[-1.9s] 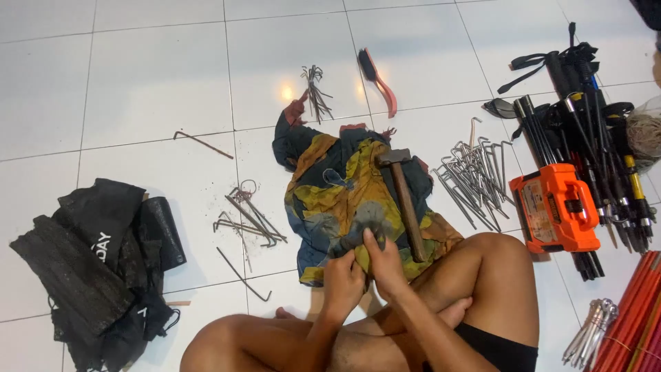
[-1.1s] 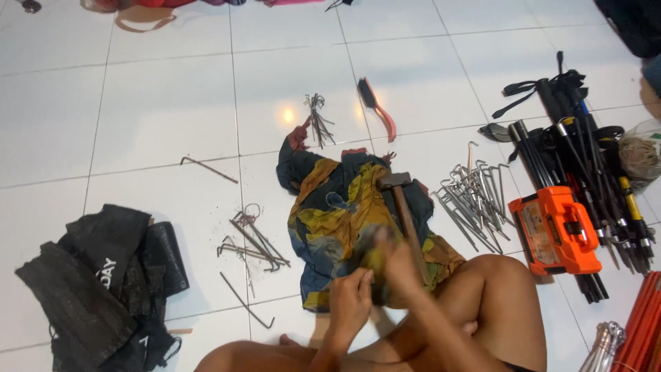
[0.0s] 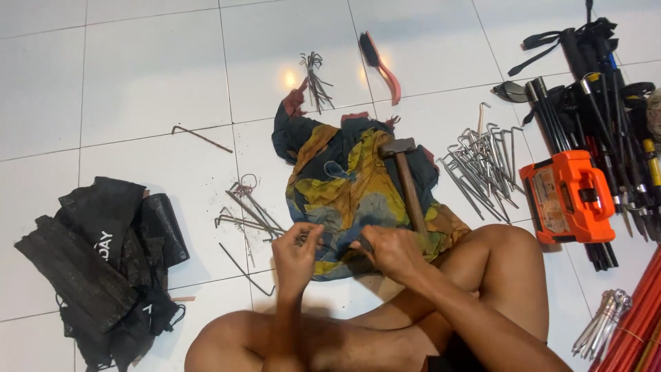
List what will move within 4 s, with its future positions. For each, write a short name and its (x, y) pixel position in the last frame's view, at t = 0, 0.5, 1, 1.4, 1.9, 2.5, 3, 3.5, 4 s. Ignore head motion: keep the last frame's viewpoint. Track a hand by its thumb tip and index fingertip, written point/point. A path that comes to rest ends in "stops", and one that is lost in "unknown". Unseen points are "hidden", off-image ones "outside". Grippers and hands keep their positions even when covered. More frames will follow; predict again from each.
wooden-handled hammer: (408, 186) (408, 186) (410, 187) (425, 166) (389, 193) (358, 218) (360, 226) (368, 221) (376, 209)
small dark green cleaning cloth: (362, 256) (372, 151) (350, 152) stops
hooked metal tent peg: (322, 243) (319, 222) (348, 213) (333, 230) (327, 234) (318, 233) (319, 236) (322, 236) (325, 238)
left hand: (320, 228)/(323, 234) (294, 228)/(296, 227) (340, 219)/(342, 214) (322, 227)/(315, 232) (313, 239)/(302, 252) (316, 242)/(306, 254) (315, 242)/(307, 251) (318, 243)/(308, 253) (316, 246)/(308, 257)
right hand: (353, 243)/(374, 247) (391, 167)/(400, 153) (403, 218)/(417, 217) (409, 205)/(423, 205) (397, 225)/(401, 210) (380, 238)/(386, 226) (384, 245)/(390, 233) (386, 242)/(392, 231) (392, 231)/(400, 223)

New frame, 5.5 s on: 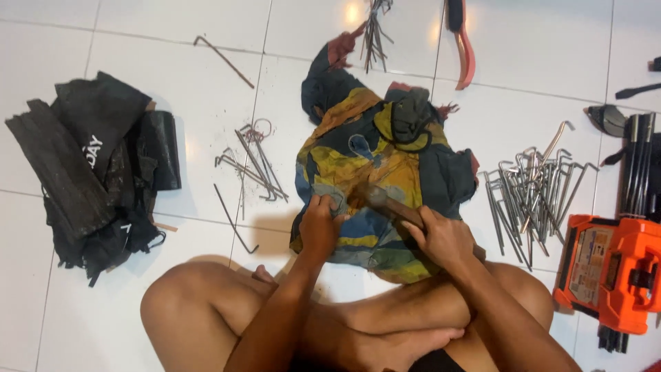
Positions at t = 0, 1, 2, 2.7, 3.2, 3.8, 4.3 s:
wooden-handled hammer: (406, 213) (413, 204) (449, 185) (418, 216) (417, 214) (426, 205) (412, 212)
hooked metal tent peg: (349, 208) (352, 205) (364, 197) (361, 208) (359, 205) (361, 205) (357, 200)
left hand: (346, 217)/(333, 211) (349, 214)/(332, 213) (354, 216)/(347, 214) (358, 209)/(346, 209) (359, 210)/(348, 207) (357, 215)/(351, 210) (350, 204)/(348, 207)
right hand: (411, 228)/(422, 217) (417, 218)/(429, 213) (443, 197)/(454, 195) (420, 227)/(435, 222) (419, 228)/(434, 221) (426, 219)/(438, 213) (412, 223)/(424, 216)

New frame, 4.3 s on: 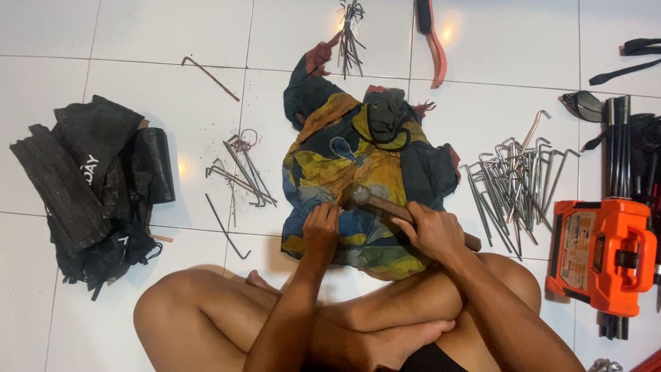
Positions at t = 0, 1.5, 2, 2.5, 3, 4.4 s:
wooden-handled hammer: (399, 212) (392, 210) (417, 179) (421, 170) (413, 177) (395, 210)
hooked metal tent peg: (345, 204) (338, 201) (330, 189) (330, 200) stops
left hand: (339, 207)/(337, 211) (341, 205)/(338, 213) (310, 200)/(316, 210) (306, 205)/(315, 214) (320, 205)/(320, 203) (324, 207)/(321, 217)
right hand: (399, 222)/(411, 215) (393, 222)/(408, 217) (413, 190)/(422, 199) (420, 182)/(414, 195) (411, 189)/(412, 202) (399, 224)/(410, 214)

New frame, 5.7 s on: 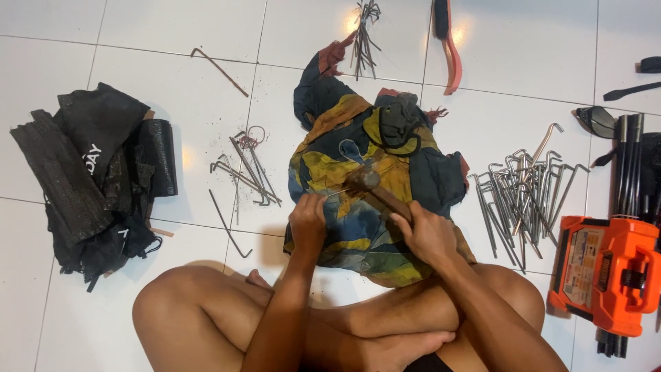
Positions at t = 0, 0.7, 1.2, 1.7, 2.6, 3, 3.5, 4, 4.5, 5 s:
wooden-handled hammer: (398, 206) (395, 206) (391, 210) (429, 180) (397, 214) (388, 219) (404, 201) (396, 196) (390, 193) (417, 178)
hooked metal tent peg: (334, 194) (334, 192) (331, 193) (337, 201) (339, 204) (336, 208) (338, 204) (321, 204) (310, 199) (340, 202)
left hand: (324, 196)/(324, 202) (323, 197)/(318, 201) (323, 196)/(317, 198) (328, 210)/(323, 208) (332, 209)/(328, 208) (330, 210)/(328, 208) (333, 213)/(326, 208) (298, 202)/(304, 206) (282, 201)/(288, 203) (329, 219)/(327, 218)
right hand: (396, 219)/(410, 215) (396, 220)/(410, 215) (391, 224)/(408, 218) (424, 198)/(437, 203) (399, 228)/(413, 224) (389, 231)/(401, 225) (405, 215)/(419, 212) (395, 194)/(396, 202) (391, 216)/(404, 206) (420, 205)/(422, 187)

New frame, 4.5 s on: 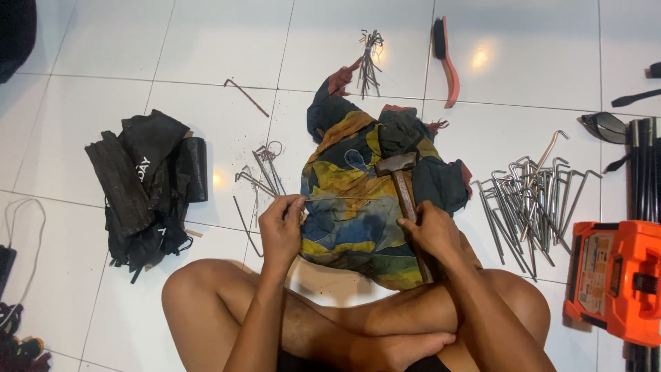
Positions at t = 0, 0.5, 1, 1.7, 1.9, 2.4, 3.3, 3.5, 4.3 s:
wooden-handled hammer: (407, 203) (433, 189) (412, 216) (412, 209) (411, 195) (421, 209) (421, 209) (421, 209) (431, 202)
hooked metal tent peg: (325, 199) (357, 209) (356, 216) (355, 216) (346, 211) (360, 229) (554, 222) hidden hidden
left hand: (300, 200)/(306, 202) (348, 224)/(345, 224) (349, 224)/(346, 231) (348, 228)/(345, 235) (331, 219)/(334, 226) (339, 227)/(344, 233) (279, 242)/(276, 231) (227, 214)/(228, 225) (271, 231)/(264, 226)
right hand: (406, 222)/(420, 215) (435, 213)/(438, 197) (413, 224)/(411, 207) (409, 222)/(413, 203) (414, 204)/(416, 200) (382, 233)/(385, 216) (547, 226)/(553, 217) (546, 221)/(550, 217) (473, 251)/(481, 254)

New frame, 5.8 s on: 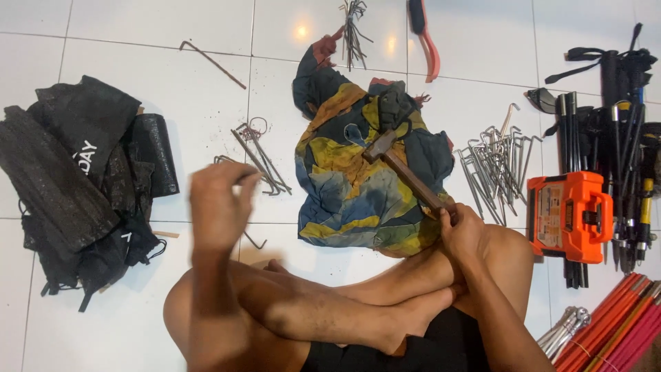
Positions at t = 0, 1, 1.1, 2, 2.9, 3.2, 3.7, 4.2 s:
small dark green cleaning cloth: (390, 110) (428, 124) (460, 141) (389, 240) (379, 239) (416, 231) (385, 244) (386, 249)
hooked metal tent peg: hidden hidden hidden hidden (353, 182) (350, 177) (359, 178) (372, 161)
left hand: (256, 178)/(255, 176) (318, 170)/(320, 181) (324, 172)/(325, 177) (306, 158)/(316, 158) (336, 161)/(343, 164) (331, 153)/(341, 164) (340, 148)/(348, 158) (371, 173)/(387, 178)
right hand: (443, 213)/(447, 216) (466, 128)/(455, 106) (497, 128)/(511, 114) (385, 222)/(388, 230) (382, 217)/(376, 229) (440, 225)/(435, 239) (390, 232)/(389, 236) (388, 233)/(395, 264)

